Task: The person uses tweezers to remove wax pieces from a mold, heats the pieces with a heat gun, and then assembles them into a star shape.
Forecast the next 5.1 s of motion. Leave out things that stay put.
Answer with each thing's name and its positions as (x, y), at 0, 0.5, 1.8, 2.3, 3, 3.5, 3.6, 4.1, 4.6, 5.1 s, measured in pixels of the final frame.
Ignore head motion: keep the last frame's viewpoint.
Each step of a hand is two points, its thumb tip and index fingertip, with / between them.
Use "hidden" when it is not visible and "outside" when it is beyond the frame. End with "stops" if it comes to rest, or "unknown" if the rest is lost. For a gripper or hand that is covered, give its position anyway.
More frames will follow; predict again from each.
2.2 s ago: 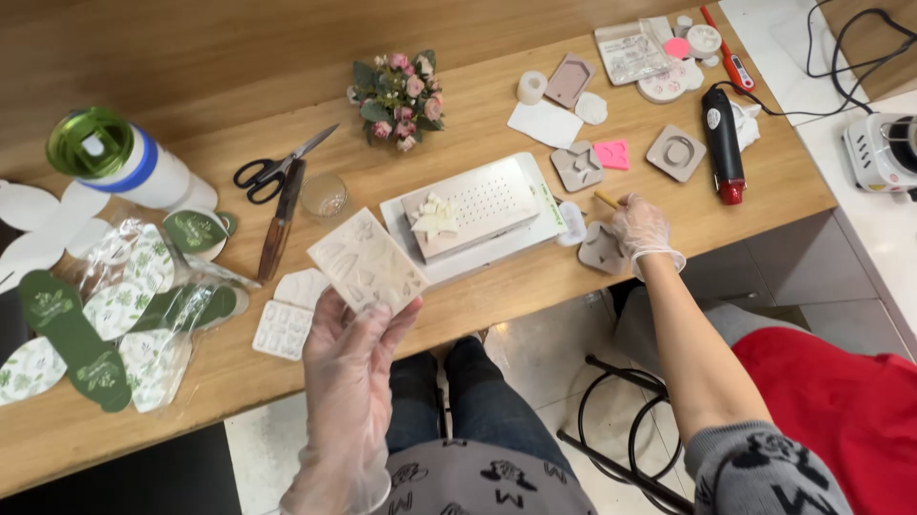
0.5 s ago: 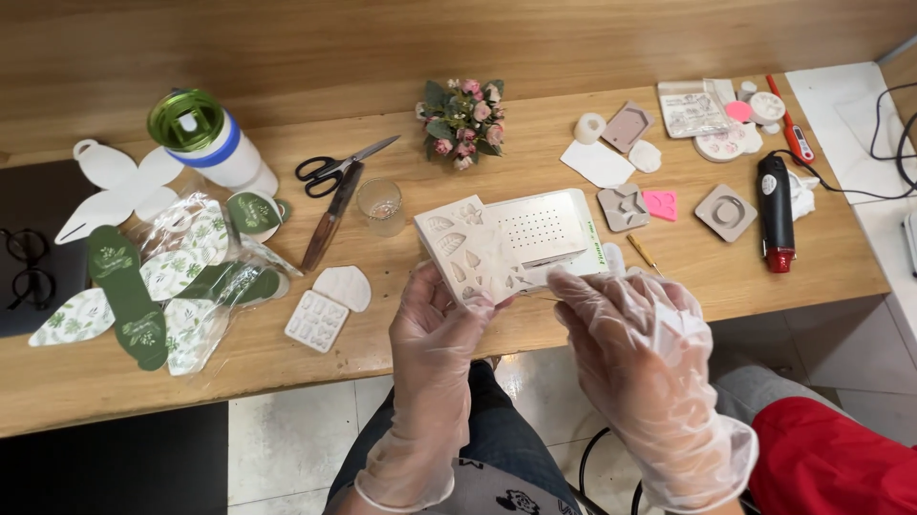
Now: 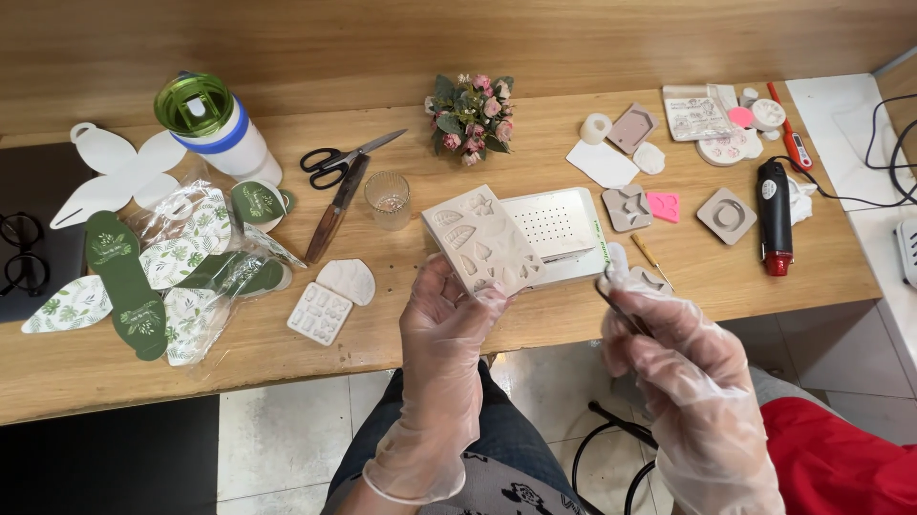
beige silicone mold with leaf-shaped cavities: (481, 243) (497, 254) (517, 267) (520, 268) (515, 265) (504, 255) (502, 254) (418, 261) (421, 301) (416, 291)
curved metal tweezers: (630, 315) (730, 319) (635, 367) (633, 364) (639, 345) (616, 290) (612, 282) (578, 253) (558, 257) (563, 256)
small white wax petal: hidden hidden (562, 294) (563, 295) (562, 290) (550, 280) (558, 270) (533, 239) (515, 249) (519, 253)
left hand: (497, 296)/(479, 253) (507, 305)/(492, 259) (523, 312)/(516, 273) (527, 315)/(519, 268) (527, 316)/(515, 271) (515, 306)/(504, 266) (509, 305)/(495, 265) (423, 305)/(407, 284) (419, 333)/(413, 317) (424, 324)/(391, 313)
right hand: (637, 353)/(620, 300) (684, 453)/(680, 278) (584, 351)/(610, 351) (582, 344)/(608, 347) (594, 327)/(618, 334) (610, 290)/(622, 283) (615, 279)/(620, 274) (569, 243)/(577, 250) (544, 251)/(553, 253) (552, 249)/(560, 252)

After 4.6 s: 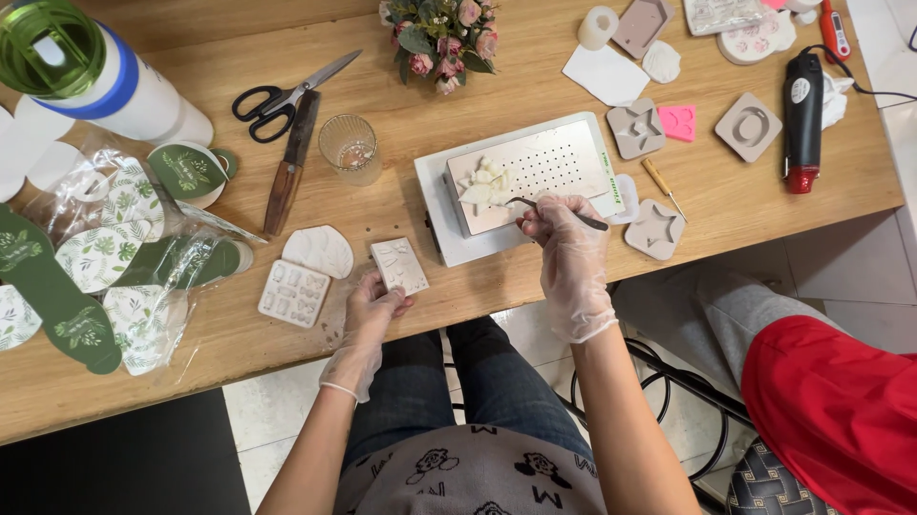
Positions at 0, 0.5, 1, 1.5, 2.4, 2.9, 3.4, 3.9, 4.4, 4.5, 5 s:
curved metal tweezers: (559, 212) (565, 211) (558, 230) (577, 154) (541, 163) stops
small white wax petal: (506, 203) (511, 208) (497, 236) (489, 234) (492, 227) (500, 232) (509, 212) (509, 213) (509, 209) (508, 208) hidden
left hand: (400, 292)/(391, 274) (405, 290)/(365, 279) (476, 222)/(492, 221) (456, 211)/(487, 211) (437, 231)/(481, 202) (464, 256)/(483, 221) (489, 217)/(484, 157) (500, 220)/(496, 164) stops
right hand: (541, 205)/(552, 206) (551, 203)/(560, 204) (533, 229)/(540, 227) (571, 167)/(567, 149) (483, 244)/(497, 232) (488, 237)/(491, 236) (516, 217)/(514, 216) (518, 212)/(522, 213) (516, 216)/(513, 212) (515, 215)/(512, 213) (520, 213)/(520, 202)

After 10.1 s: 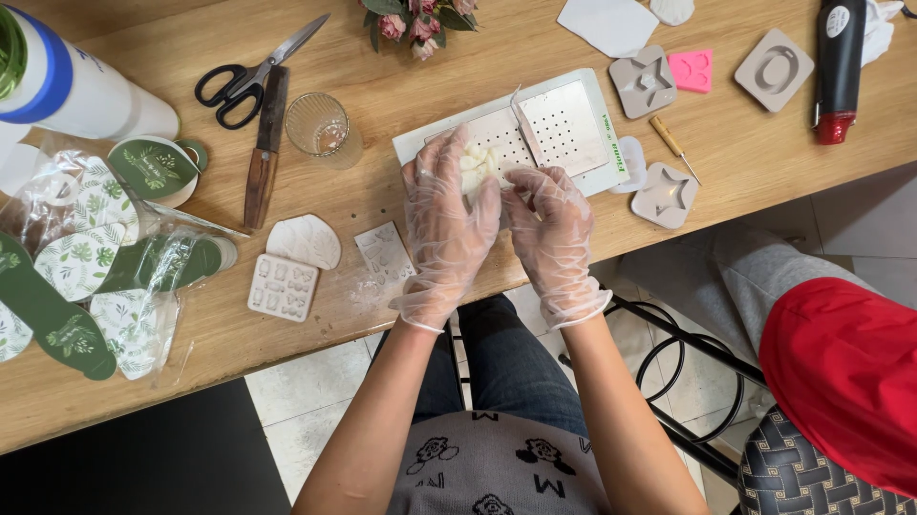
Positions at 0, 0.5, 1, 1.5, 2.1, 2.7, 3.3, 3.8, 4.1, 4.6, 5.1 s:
black heat gun with red nozzle: (840, 64) (840, 64) (840, 64) (840, 64) (840, 64) (840, 64) (837, 53) outside outside (784, 151) (709, 227)
left hand: (494, 181)/(469, 124) (473, 202)/(456, 142) (475, 202)/(458, 143) (489, 185)/(452, 131) (487, 178)/(452, 130) (442, 218)/(423, 184) (492, 199)/(476, 167) (490, 179)/(487, 155) (485, 177)/(482, 163) (434, 202)/(430, 193) (440, 208)/(438, 200)
right hand: (504, 191)/(506, 180) (498, 191)/(499, 183) (500, 186)/(496, 184) (497, 184)/(503, 171) (596, 197)/(597, 185) (800, 154)/(831, 135) (813, 98)/(836, 76) outside outside (690, 199)/(693, 150) (645, 259)/(657, 221)

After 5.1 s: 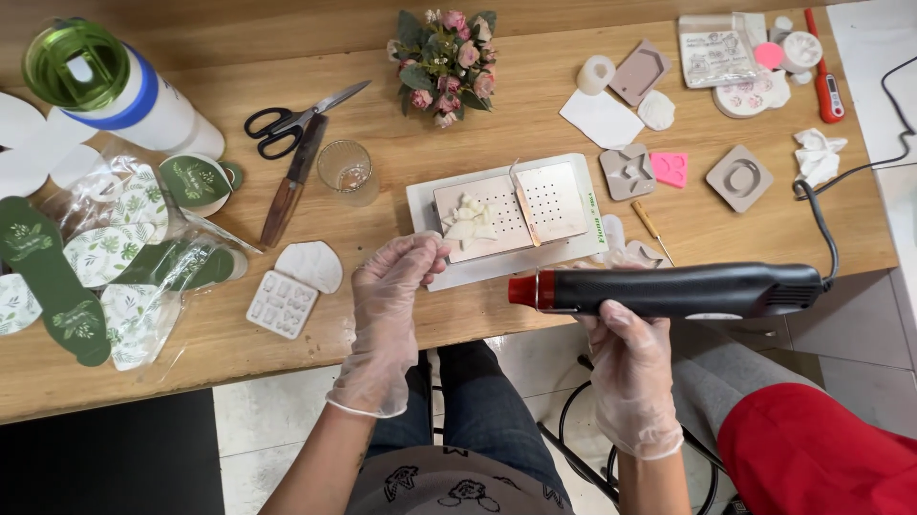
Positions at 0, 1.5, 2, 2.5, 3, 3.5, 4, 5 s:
black heat gun with red nozzle: (666, 290) (672, 300) (725, 303) (782, 325) (773, 319) (757, 331) (756, 330) (740, 235)
small white wax petal: (444, 246) (452, 253) (494, 275) (526, 285) (535, 286) (539, 286) (542, 285) (449, 284)
left hand: (434, 247)/(433, 240) (439, 254)/(440, 249) (473, 273)/(489, 268) (504, 281)/(522, 280) (511, 280)/(531, 283) (517, 281)/(537, 282) (525, 283)/(538, 284) (429, 286)/(450, 279)
right hand: (610, 313)/(623, 281) (723, 281)/(666, 259) (892, 308)/(752, 265) outside/(884, 276) outside/(885, 276) outside/(866, 291) outside/(863, 288) (847, 194)/(777, 194)

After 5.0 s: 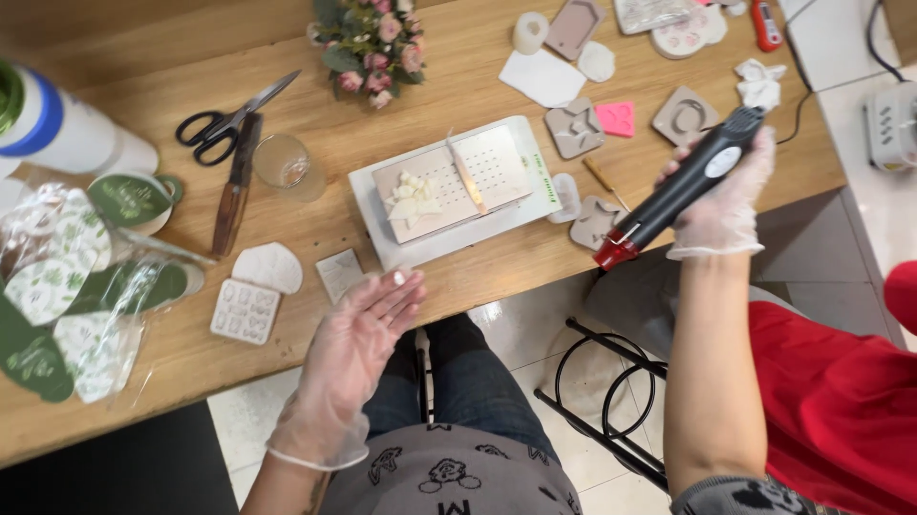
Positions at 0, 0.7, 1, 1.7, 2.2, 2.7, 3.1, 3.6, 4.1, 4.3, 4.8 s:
curved metal tweezers: (466, 175) (466, 175) (466, 175) (466, 175) (497, 203) (484, 269) (468, 262) (469, 260) (480, 255) (477, 257) (484, 255)
black heat gun with red nozzle: (683, 186) (648, 158) (645, 155) (615, 153) stops
small white wax petal: (398, 278) (404, 272) (409, 260) (408, 252) (409, 239) (420, 229) (424, 229) (428, 228) (440, 222) stops
left hand: (376, 283)/(400, 272) (371, 277)/(404, 269) (375, 265)/(409, 257) (365, 259)/(409, 246) (366, 245)/(409, 232) (379, 239)/(422, 223) (385, 239)/(428, 222) (388, 240)/(431, 221) stops
right hand: (776, 130)/(711, 140) (628, 132)/(652, 119) (635, 119)/(661, 93) (493, 210)/(495, 195) (505, 222)/(502, 177) (480, 265)/(477, 254) (467, 260)/(472, 262) (469, 254)/(472, 262) (476, 259)/(475, 258) (474, 260)/(473, 252) (473, 249)/(474, 253)

